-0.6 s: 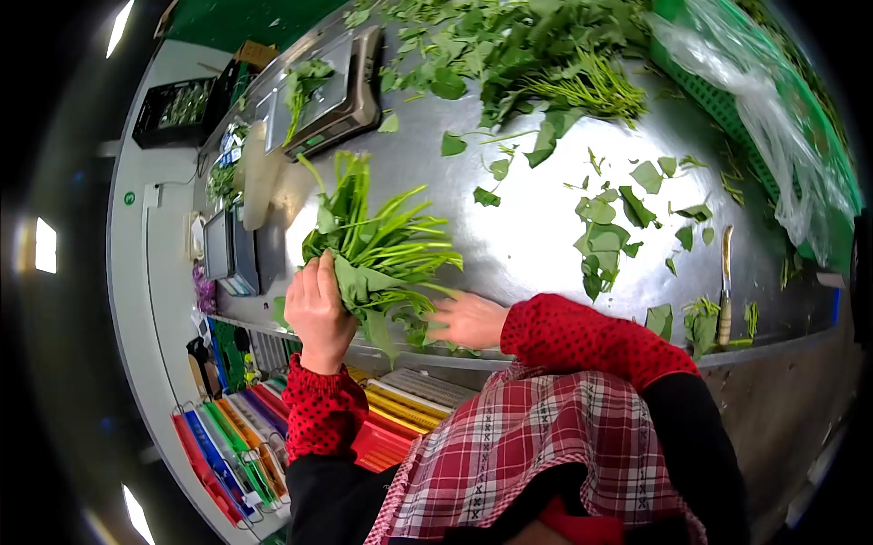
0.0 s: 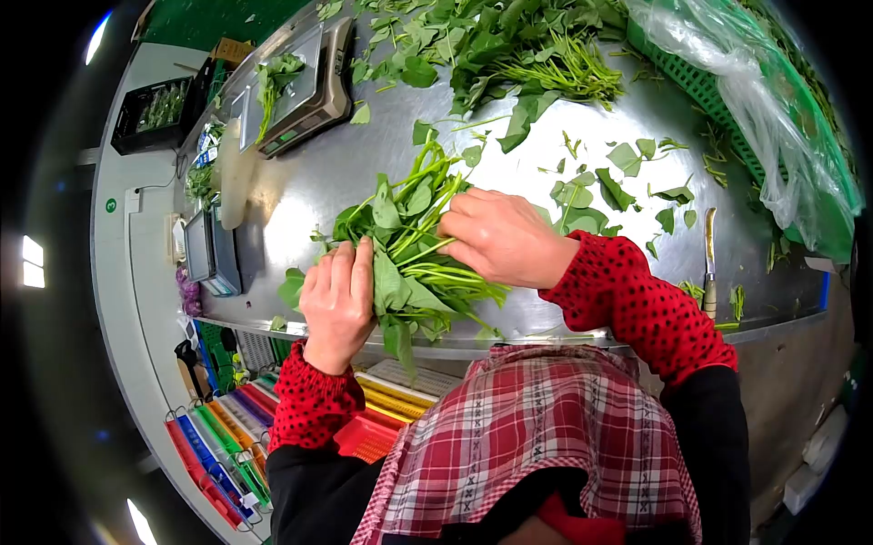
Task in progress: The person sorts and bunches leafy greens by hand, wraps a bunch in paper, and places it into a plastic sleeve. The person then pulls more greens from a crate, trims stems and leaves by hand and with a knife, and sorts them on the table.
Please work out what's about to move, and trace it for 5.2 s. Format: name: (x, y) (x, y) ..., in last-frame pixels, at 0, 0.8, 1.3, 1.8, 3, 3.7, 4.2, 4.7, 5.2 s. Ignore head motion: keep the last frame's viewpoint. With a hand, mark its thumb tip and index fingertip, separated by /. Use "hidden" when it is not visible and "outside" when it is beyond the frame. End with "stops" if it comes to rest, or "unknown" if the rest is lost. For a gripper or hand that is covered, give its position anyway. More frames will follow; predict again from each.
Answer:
bunch of leafy greens with long stems: (402, 256) (408, 263) (406, 266) (421, 274) (380, 275) (406, 278) (415, 277) (394, 282) (368, 297)
left hand: (362, 271)/(364, 238) (374, 276)/(380, 241) (370, 281)/(380, 246) (387, 290)/(400, 254) (363, 294)/(361, 267) (395, 326)/(396, 290) (402, 324)/(405, 285) (377, 297)/(382, 267) (364, 305)/(365, 274)
right hand: (453, 253)/(452, 232) (444, 224)/(474, 168) (544, 133)/(561, 134) (542, 124)/(545, 126) (450, 182)/(445, 162) (516, 259)/(526, 262) (469, 228)/(468, 196) (484, 233)/(487, 248) (536, 230)/(537, 227)

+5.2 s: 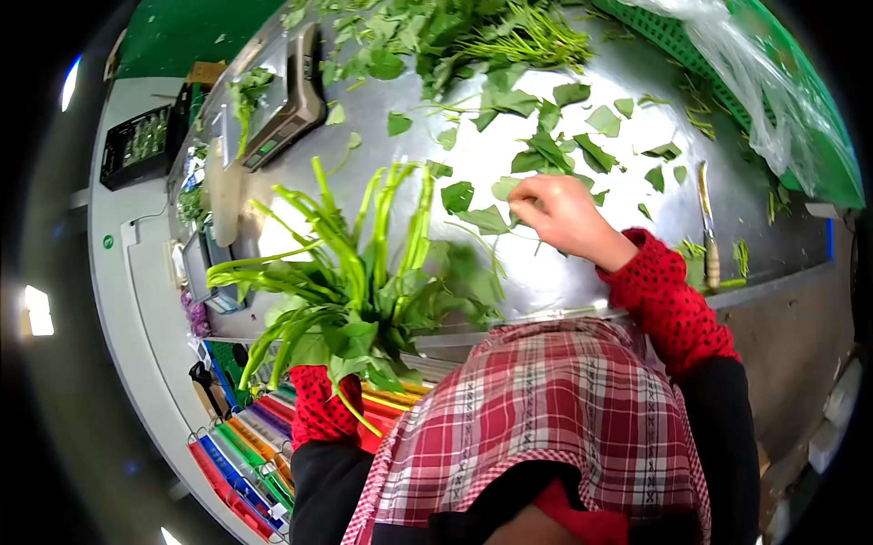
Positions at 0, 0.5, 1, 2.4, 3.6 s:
bunch of leafy greens with long stems: (357, 293) (323, 336) (405, 310) (408, 314) (409, 293)
left hand: (354, 301)/(352, 271) (359, 336)/(354, 304) (433, 304)/(434, 265) (417, 338)/(417, 303) (424, 340)/(420, 280)
right hand: (515, 203)/(516, 200) (447, 287)/(443, 284) (443, 254)/(430, 249) (384, 272)/(367, 228) (439, 266)/(443, 245)

